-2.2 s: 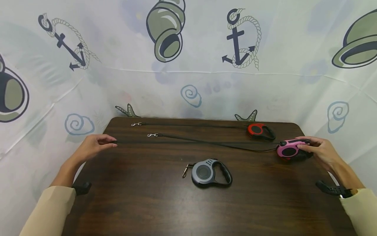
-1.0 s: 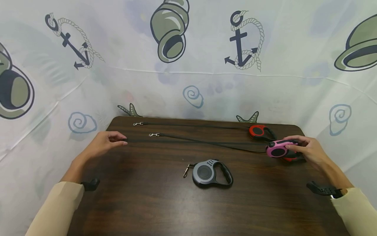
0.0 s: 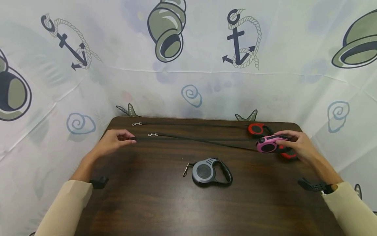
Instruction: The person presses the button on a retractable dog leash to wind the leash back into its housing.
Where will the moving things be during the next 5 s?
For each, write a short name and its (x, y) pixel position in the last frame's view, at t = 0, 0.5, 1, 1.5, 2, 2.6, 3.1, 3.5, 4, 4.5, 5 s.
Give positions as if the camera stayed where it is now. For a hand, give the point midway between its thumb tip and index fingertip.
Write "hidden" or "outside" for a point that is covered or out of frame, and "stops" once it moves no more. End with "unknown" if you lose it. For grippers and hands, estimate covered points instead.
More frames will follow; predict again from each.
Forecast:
pink retractable dog leash: (271, 146) (265, 145) (260, 145) (256, 145) (253, 145) (248, 147) (243, 148) (240, 148) (235, 148) (231, 149) (227, 148)
left hand: (130, 141) (135, 141) (138, 141) (143, 140) (148, 141) (152, 142) (157, 143) (161, 143) (165, 144) (169, 145) (173, 145)
right hand: (270, 138) (263, 138) (258, 138) (255, 138) (251, 139) (246, 140) (241, 141) (238, 141) (233, 142) (228, 141) (225, 141)

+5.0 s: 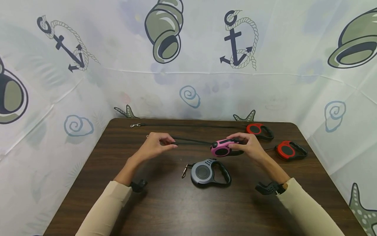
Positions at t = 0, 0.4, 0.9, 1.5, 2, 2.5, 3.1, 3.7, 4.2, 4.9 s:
pink retractable dog leash: (226, 149) (222, 149) (215, 150) (209, 150) (205, 151) (200, 151) (180, 154) (165, 161) (164, 166) (167, 169)
left hand: (171, 146) (174, 147) (178, 148) (183, 150) (185, 150) (183, 150) (165, 151) (151, 157) (150, 162) (152, 165)
right hand: (223, 142) (220, 142) (213, 143) (206, 144) (203, 144) (196, 145) (179, 146) (165, 153) (164, 157) (167, 158)

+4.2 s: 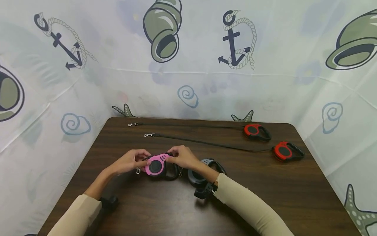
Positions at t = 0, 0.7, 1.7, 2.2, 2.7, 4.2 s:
left hand: (147, 161) (149, 164) (147, 157) (146, 146) (144, 140) (147, 134)
right hand: (162, 156) (165, 158) (177, 153) (193, 150) (214, 149) (270, 140)

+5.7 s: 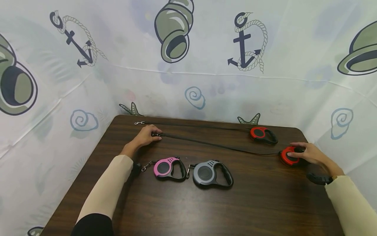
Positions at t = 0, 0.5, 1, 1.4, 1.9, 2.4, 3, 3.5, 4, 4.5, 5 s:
red retractable dog leash: (293, 155) (293, 155) (294, 156) (294, 155) (292, 156) (291, 156) (288, 153) (285, 152) (284, 150) stops
left hand: (157, 135) (155, 137) (153, 138) (150, 141) (147, 142) (144, 140) (139, 139) (134, 138) (131, 138) stops
right hand: (284, 148) (284, 149) (284, 148) (284, 148) (284, 147) (284, 147) (283, 145) (282, 144) (284, 140) stops

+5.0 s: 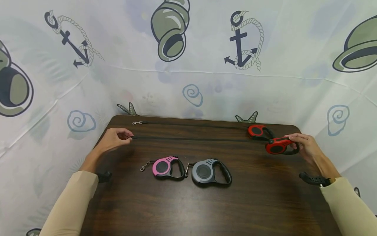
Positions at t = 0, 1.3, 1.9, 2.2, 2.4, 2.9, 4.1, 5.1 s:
red retractable dog leash: (280, 147) (271, 146) (266, 145) (264, 145) (263, 145) (258, 145) (248, 144) (237, 145)
left hand: (128, 139) (130, 139) (131, 138) (133, 138) (134, 137) (138, 137) (147, 137) (155, 137)
right hand: (282, 137) (269, 138) (265, 137) (263, 137) (261, 137) (257, 138) (247, 137) (235, 138)

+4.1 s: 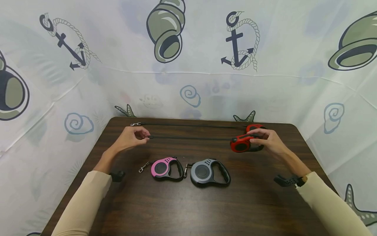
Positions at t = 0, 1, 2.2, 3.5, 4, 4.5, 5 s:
red retractable dog leash: (246, 144) (234, 145) (223, 144) (206, 144) (200, 144) (197, 144) (194, 143)
left hand: (144, 139) (152, 138) (161, 138) (167, 141) (171, 141) (174, 141) (176, 141)
right hand: (244, 137) (232, 138) (221, 137) (203, 138) (198, 137) (195, 137) (192, 135)

